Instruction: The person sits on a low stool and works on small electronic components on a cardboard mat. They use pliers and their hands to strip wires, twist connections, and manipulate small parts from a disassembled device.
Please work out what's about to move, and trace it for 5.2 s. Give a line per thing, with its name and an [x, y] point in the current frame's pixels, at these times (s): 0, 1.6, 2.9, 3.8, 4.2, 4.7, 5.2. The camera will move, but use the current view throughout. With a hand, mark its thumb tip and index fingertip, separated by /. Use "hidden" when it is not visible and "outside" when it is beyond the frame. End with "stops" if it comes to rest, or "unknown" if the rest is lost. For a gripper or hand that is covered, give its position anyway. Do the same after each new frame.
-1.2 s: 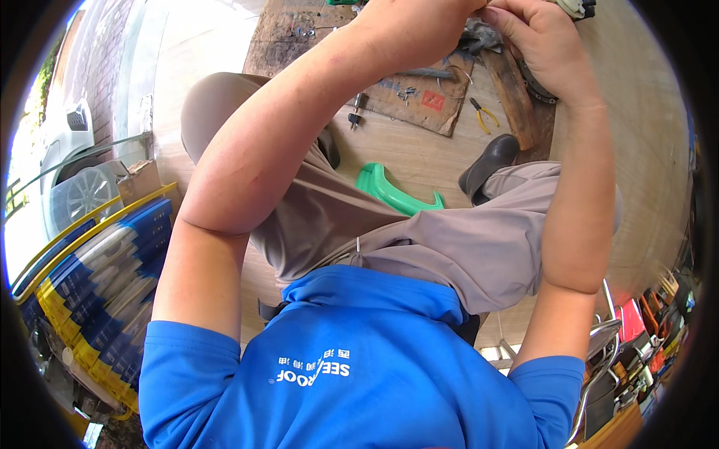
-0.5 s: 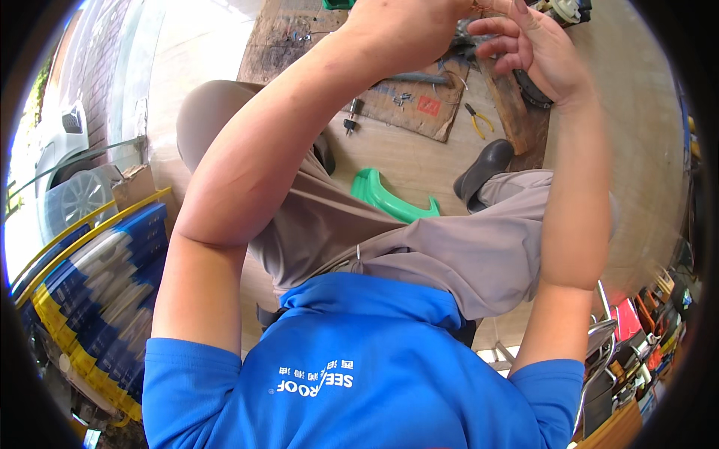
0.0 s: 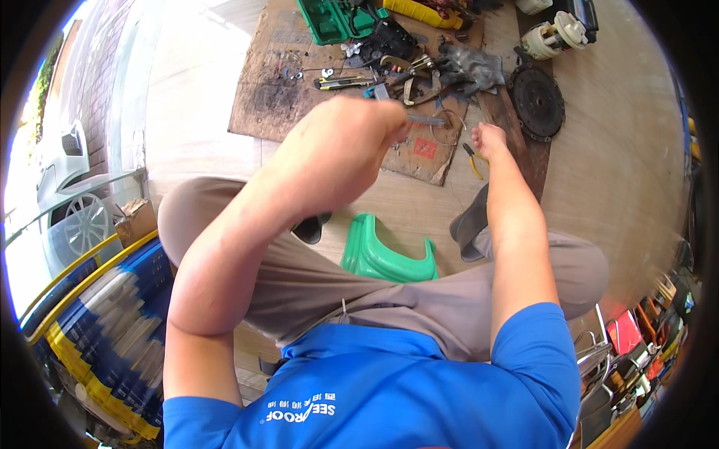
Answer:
small bundle of copper wire: hidden [482, 107] [476, 63] [399, 15] [430, 41] [507, 105] [507, 107]
left hand: [392, 133]/[389, 135] [474, 104]/[460, 113] [473, 70]/[481, 96] [413, 21]/[430, 43] [442, 46]/[443, 64] [496, 109]/[492, 141] [510, 170]/[495, 158]
right hand: [478, 121]/[476, 123] [531, 125]/[533, 100] [494, 69]/[471, 66] [433, 127]/[437, 127] [456, 141]/[455, 127] [505, 122]/[512, 102] [520, 150]/[530, 151]

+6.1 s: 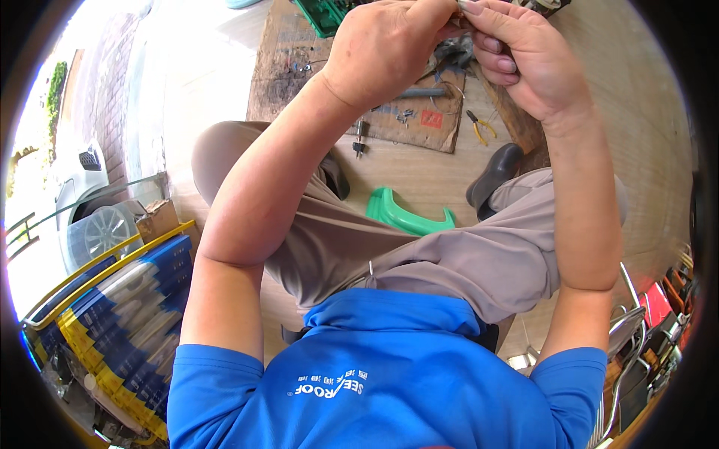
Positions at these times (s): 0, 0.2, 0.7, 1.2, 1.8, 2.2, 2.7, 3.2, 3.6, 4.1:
small bundle of copper wire: [460, 11] [453, 9] hidden hidden [465, 15] [482, 9] [472, 18] [466, 47] [452, 62] [445, 52]
left hand: [451, 30]/[435, 27] [443, 19]/[435, 14] outside outside/[452, 10] [474, 29]/[472, 52] [474, 31]/[465, 22] [471, 31]/[473, 63] [456, 63]/[447, 67] [443, 80]/[437, 53] [430, 61]/[407, 48]
right hand: [471, 7]/[478, 26] [466, 9]/[464, 23] outside outside [474, 8]/[469, 6] outside [479, 5]/[469, 1] [492, 23]/outside [484, 70]/[480, 62] [490, 63]/[484, 57]

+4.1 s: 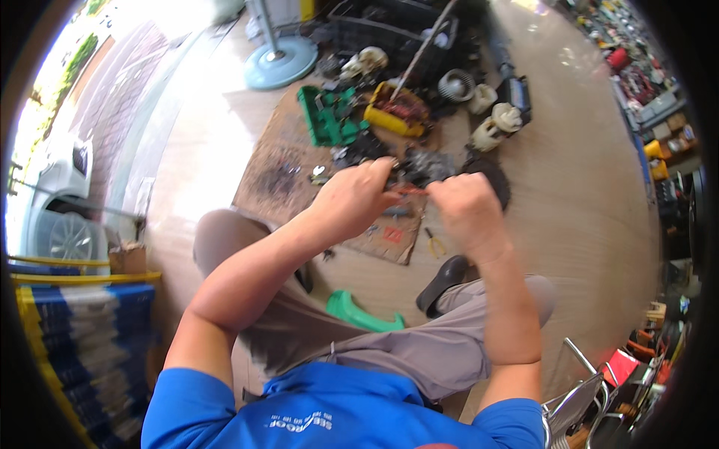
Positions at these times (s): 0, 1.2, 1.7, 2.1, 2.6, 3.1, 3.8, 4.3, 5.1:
small bundle of copper wire: [410, 191] [407, 188] [402, 173] [418, 151] [395, 157] [372, 164] [368, 164] [396, 171] [423, 163]
left hand: [399, 197]/[385, 185] [405, 194]/[402, 179] [391, 143]/[402, 151] [406, 148]/[414, 156] [397, 139]/[416, 151] [352, 107]/[377, 135] [346, 108]/[368, 135] [385, 127]/[404, 119] [417, 167]/[430, 170]
right hand: [441, 200]/[437, 196] [434, 200]/[434, 195] [410, 180]/[407, 175] [424, 157]/[417, 156] [398, 171]/[391, 168] [410, 156]/[407, 154] [379, 183]/[375, 173] [398, 174]/[388, 186] [438, 167]/[431, 148]

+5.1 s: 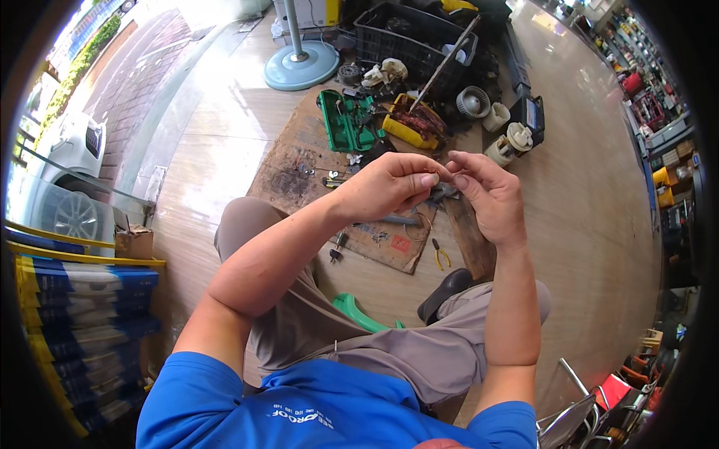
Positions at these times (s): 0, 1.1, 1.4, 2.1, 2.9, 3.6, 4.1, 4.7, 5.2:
small bundle of copper wire: [440, 174] [435, 174] [439, 177] [440, 182] [442, 172] [437, 178] [434, 182] [392, 122] [410, 157]
left hand: [435, 177]/[446, 181] [430, 171]/[431, 187] [432, 176]/[432, 188] [431, 180]/[431, 180] [432, 169]/[431, 173] [435, 168]/[441, 175] [427, 181]/[434, 186] [400, 137]/[402, 137] [410, 163]/[413, 165]
right hand: [454, 178]/[449, 160] [437, 183]/[436, 167] [434, 188]/[433, 162] [432, 187]/[432, 177] [442, 173]/[434, 162] [439, 172]/[439, 171] [448, 165]/[447, 158] [411, 178]/[400, 185] [414, 202]/[410, 192]

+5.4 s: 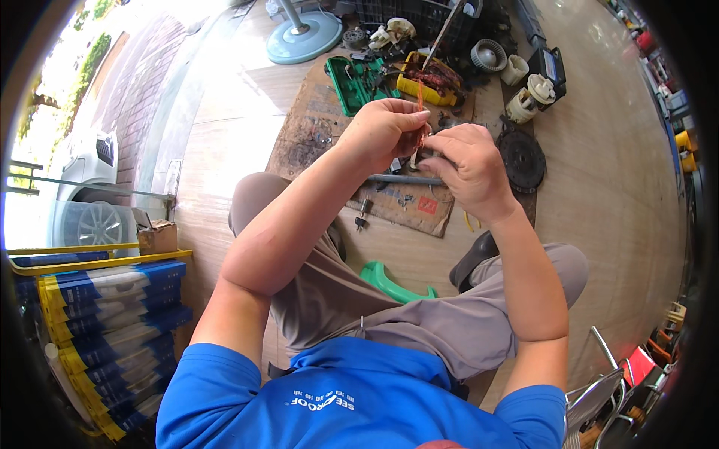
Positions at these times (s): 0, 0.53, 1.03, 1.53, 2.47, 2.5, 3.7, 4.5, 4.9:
small bundle of copper wire: [421, 110] [427, 112] [445, 122] [431, 121] [444, 125] [446, 126] [450, 131] [446, 137] [445, 117]
left hand: [422, 113]/[425, 114] [433, 116]/[432, 119] [445, 138]/[445, 140] [434, 138]/[443, 129] [434, 136]/[448, 140] [436, 139]/[448, 143] [448, 140]/[450, 167] [443, 139]/[448, 144] [439, 119]/[446, 135]
right hand: [432, 159]/[430, 143] [433, 165]/[429, 141] [435, 171]/[435, 157] [429, 190]/[425, 177] [449, 155]/[445, 143] [453, 153]/[450, 144] [459, 121]/[455, 122] [450, 126]/[446, 130] [453, 112]/[436, 119]

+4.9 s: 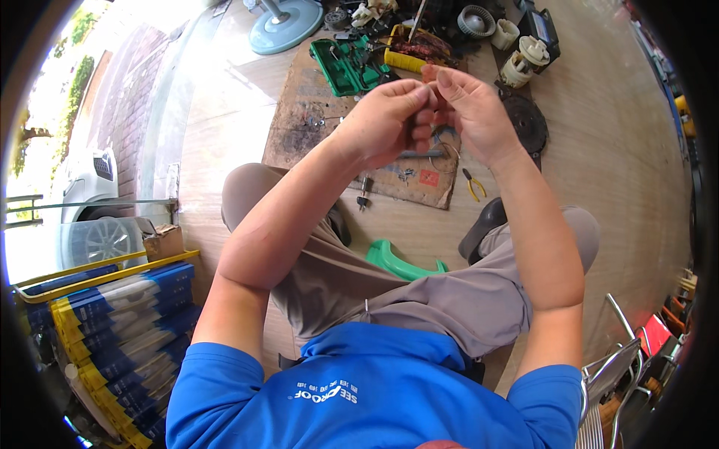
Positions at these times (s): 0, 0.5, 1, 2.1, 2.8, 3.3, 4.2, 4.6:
small bundle of copper wire: [430, 81] [369, 54] [436, 100] [437, 92] [439, 90] [431, 75] [358, 46] [403, 78]
left hand: [424, 83]/[434, 99] [376, 60]/[386, 71] [429, 108]/[433, 126] [433, 103]/[431, 115] [429, 96]/[433, 118] [427, 78]/[437, 98] [365, 54]/[382, 64] [406, 82]/[418, 95]
right hand: [439, 75]/[422, 85] [404, 133]/[404, 126] [450, 109]/[454, 102] [448, 88]/[441, 90] [447, 81]/[432, 87] [447, 75]/[426, 79] [413, 118]/[412, 116] [424, 123]/[428, 119]

